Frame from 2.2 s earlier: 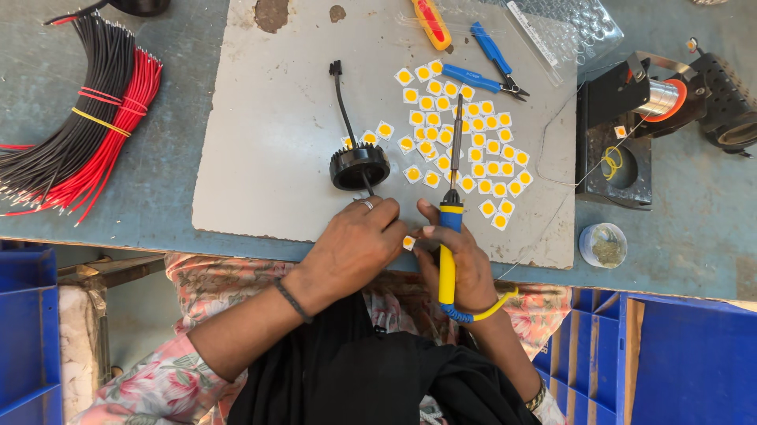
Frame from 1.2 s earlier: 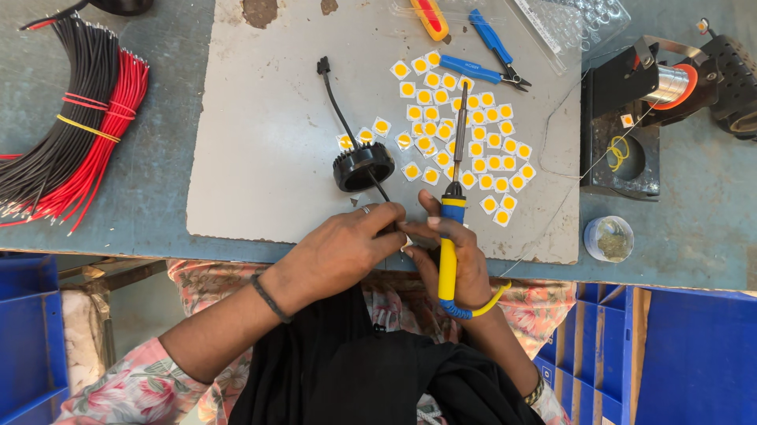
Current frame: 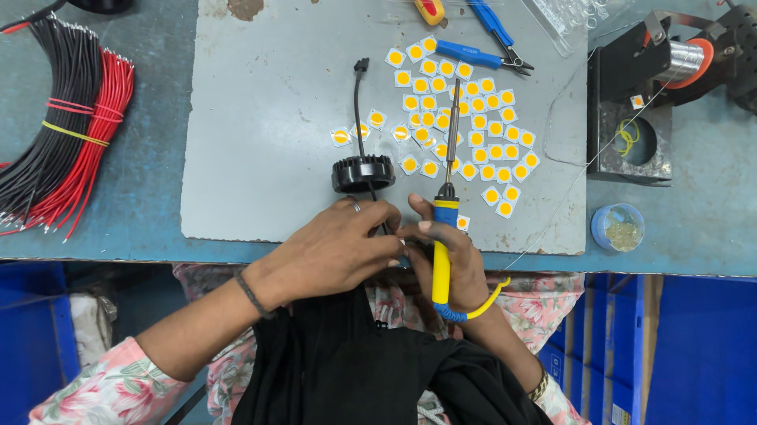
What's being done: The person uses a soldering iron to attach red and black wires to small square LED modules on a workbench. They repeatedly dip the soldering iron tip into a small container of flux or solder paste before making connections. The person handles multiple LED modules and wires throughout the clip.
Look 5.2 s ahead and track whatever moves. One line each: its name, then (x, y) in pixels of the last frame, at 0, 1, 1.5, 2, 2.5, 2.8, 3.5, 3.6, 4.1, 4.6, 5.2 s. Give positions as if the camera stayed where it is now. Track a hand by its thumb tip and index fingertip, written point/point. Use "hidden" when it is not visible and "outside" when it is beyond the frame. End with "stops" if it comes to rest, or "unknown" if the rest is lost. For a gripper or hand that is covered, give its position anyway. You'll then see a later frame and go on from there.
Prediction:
yellow and blue soldering iron: (444, 228) (444, 227) (445, 229) (444, 229) (445, 230) (489, 251) (539, 298) (536, 297) (527, 298) (532, 296) (536, 296)
left hand: (387, 265)/(395, 250) (375, 267)/(375, 256) (389, 262)/(390, 251) (380, 265)/(378, 257) (382, 262)/(379, 254) (383, 263)/(380, 254) (386, 257)/(387, 247) (385, 257)/(386, 247) (385, 259)/(388, 245) (383, 262)/(380, 252) (381, 263)/(379, 252)
right hand: (408, 246)/(427, 225) (404, 245)/(429, 225) (405, 248)/(429, 226) (405, 248)/(429, 227) (406, 250)/(431, 231) (459, 264)/(472, 238) (524, 292)/(524, 278) (518, 290)/(520, 275) (502, 288)/(507, 276) (506, 287)/(512, 275) (508, 285)/(513, 273)

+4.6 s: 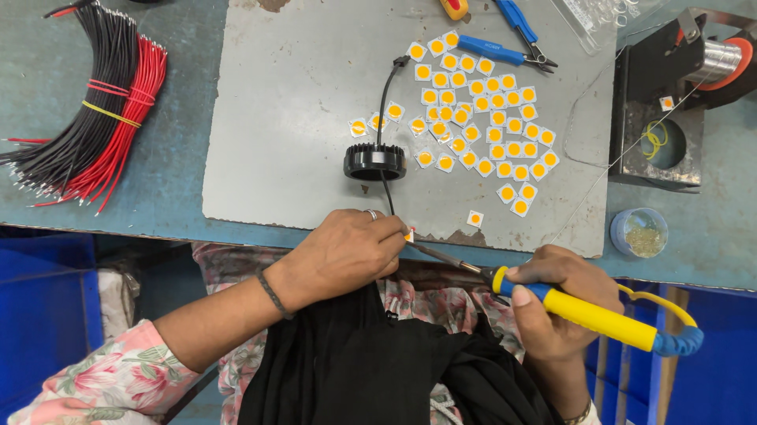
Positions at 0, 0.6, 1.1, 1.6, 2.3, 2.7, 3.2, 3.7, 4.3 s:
yellow and blue soldering iron: (541, 295) (544, 296) (523, 303) (533, 301) (532, 297) (524, 298) (534, 297) (557, 297) (746, 358)
black round lamp housing with cable: (375, 162) (373, 163) (372, 163) (373, 163) (373, 163) (372, 163) (373, 162) (372, 162) (488, 23)
left hand: (391, 254)/(389, 244) (389, 256)/(388, 244) (388, 256)/(386, 245) (389, 255)/(384, 246) (389, 253)/(379, 247) (389, 254)/(380, 248) (389, 254)/(379, 246) (389, 252)/(383, 244) outside
right hand: (513, 285)/(521, 273) (515, 283)/(522, 271) (497, 289)/(503, 281) (506, 289)/(513, 278) (502, 283)/(510, 274) (495, 283)/(503, 276) (506, 283)/(512, 273) (536, 288)/(543, 276) (737, 379)/outside

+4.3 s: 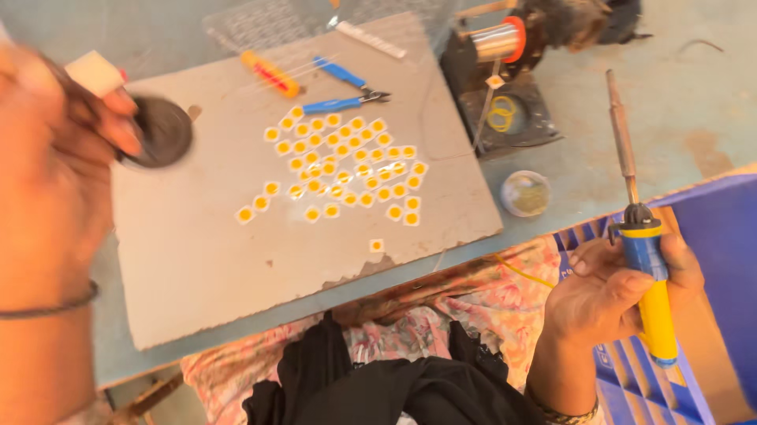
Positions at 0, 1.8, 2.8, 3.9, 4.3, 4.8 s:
yellow and blue soldering iron: (645, 260) hidden (567, 202) (575, 267) (529, 252) (565, 241)
black round lamp housing with cable: (156, 131) hidden (624, 49) stops
black round lamp housing with cable: hidden outside hidden (211, 277) (209, 277) (94, 213)
small blue flux cup: (525, 194) (525, 194) (514, 199) (445, 177) stops
left hand: (50, 115)/(79, 104) outside (148, 251)/(148, 241) (290, 269)/(289, 261) (290, 270)/(284, 262) (231, 200)/(198, 152)
right hand: (639, 284)/(665, 244) (609, 240)/(631, 212) (494, 223)/(563, 194) (448, 269)/(562, 264) (424, 273)/(512, 255) (448, 262)/(559, 235)

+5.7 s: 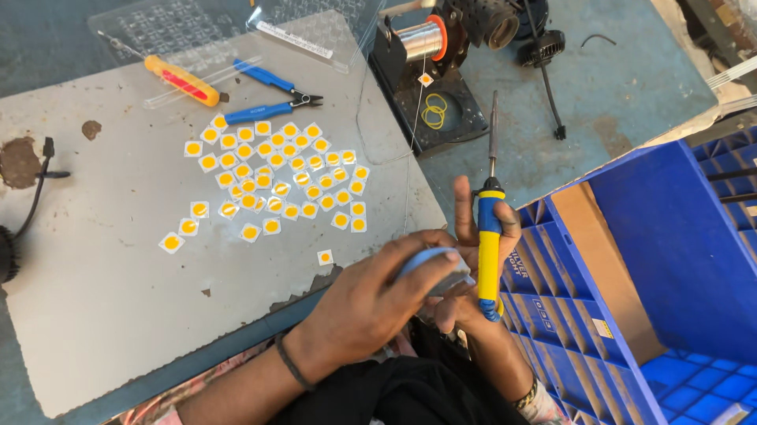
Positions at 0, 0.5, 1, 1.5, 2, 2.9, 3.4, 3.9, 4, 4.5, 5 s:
yellow and blue soldering iron: (490, 221) (467, 224) (445, 227) (454, 221) (462, 217) (450, 227) (475, 192) (462, 205) (445, 209) (364, 253) (363, 280)
black round lamp housing with cable: (6, 254) (6, 254) (6, 254) (6, 254) (6, 254) (6, 254) outside outside outside (172, 328) (175, 324)
small blue flux cup: (435, 272) (436, 305) (436, 315) (430, 286) (437, 294) (388, 260) (413, 216) (401, 225) (383, 233) (303, 268) (302, 289)
left hand: (429, 296)/(452, 253) (431, 338)/(449, 310) (426, 332)/(444, 325) (430, 308)/(435, 274) (446, 319)/(441, 261) (385, 297)/(380, 214) outside outside outside (253, 318)/(244, 311) (261, 317)/(252, 314)
right hand: (453, 305)/(502, 207) (453, 340)/(471, 203) (451, 303)/(449, 208) (468, 320)/(461, 201) (452, 278)/(474, 196) (400, 295)/(444, 219) (422, 246)/(464, 193) (405, 256)/(450, 200) (391, 265)/(433, 203) (318, 293)/(337, 258) (322, 317)/(336, 287)

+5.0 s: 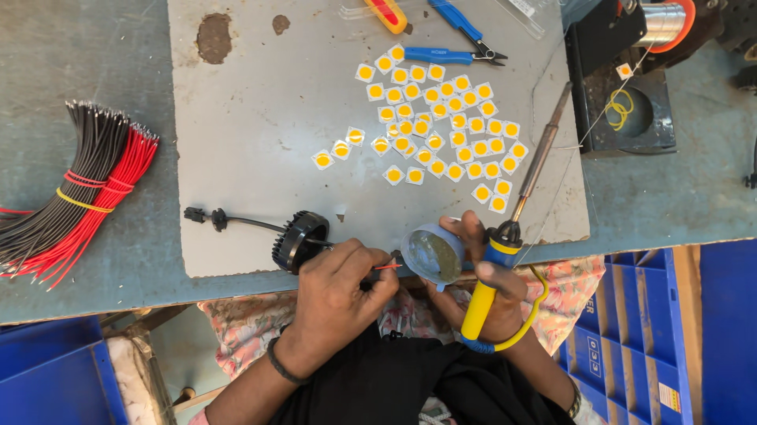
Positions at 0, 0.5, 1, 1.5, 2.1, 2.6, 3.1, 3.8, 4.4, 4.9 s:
yellow and blue soldering iron: (493, 268) (485, 280) (485, 279) (477, 286) (481, 284) (594, 251) (540, 215) (474, 222) (460, 221) (466, 222)
black round lamp housing with cable: (300, 242) (298, 242) (298, 237) (305, 232) (311, 228) (311, 227) (302, 222) (318, 211) (329, 211) (334, 211)
small square yellow LED module: (464, 225) (464, 225) (464, 225) (464, 225) (464, 225) (464, 225) (464, 225) (425, 225) (416, 229) (413, 231)
small blue flux cup: (432, 255) (430, 263) (434, 261) (432, 267) (436, 269) (535, 227) (593, 190) stops
left hand: (387, 267)/(382, 260) (386, 263)/(382, 259) (393, 260)/(383, 264) (396, 265)/(383, 271) (401, 258)/(387, 266) (401, 254)/(391, 258) (385, 246)/(382, 237) (397, 254)/(392, 247) (404, 257)/(391, 254) (409, 256)/(401, 245)
right hand: (428, 286)/(475, 267) (425, 293)/(465, 277) (429, 290)/(463, 275) (430, 290)/(461, 284) (435, 294)/(465, 285) (510, 245)/(589, 236) (498, 218)/(537, 202) (435, 236)/(453, 212) (426, 238)/(442, 213) (437, 237)/(453, 212)

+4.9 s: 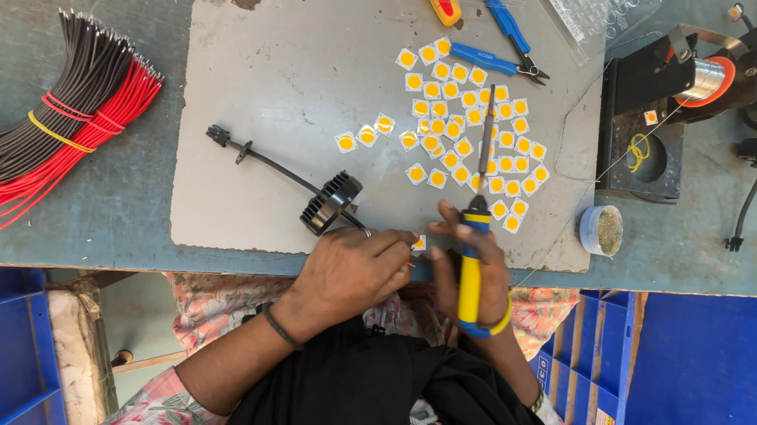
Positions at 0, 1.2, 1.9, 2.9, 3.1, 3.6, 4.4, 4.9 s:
yellow and blue soldering iron: (473, 242) (571, 312) (573, 326) (566, 325) (562, 325) (544, 338) (712, 275) (701, 266)
black round lamp housing with cable: (331, 202) (333, 195) (335, 194) (337, 196) (336, 197) (333, 198) (312, 203) (310, 204)
small square yellow LED module: (419, 242) (421, 242) (421, 243) (420, 243) (421, 243) (421, 244) (397, 246) (395, 245)
left hand: (406, 267)/(400, 254) (404, 266)/(401, 254) (404, 266)/(399, 257) (405, 266)/(399, 257) (404, 266)/(399, 258) (403, 267)/(399, 260) (388, 271)/(389, 253) (384, 267)/(383, 253)
right hand: (438, 251)/(463, 230) (557, 303)/(550, 290) (546, 315)/(548, 304) (543, 312)/(545, 299) (537, 312)/(540, 298) (520, 318)/(525, 309) (708, 253)/(701, 253) (698, 244)/(692, 245)

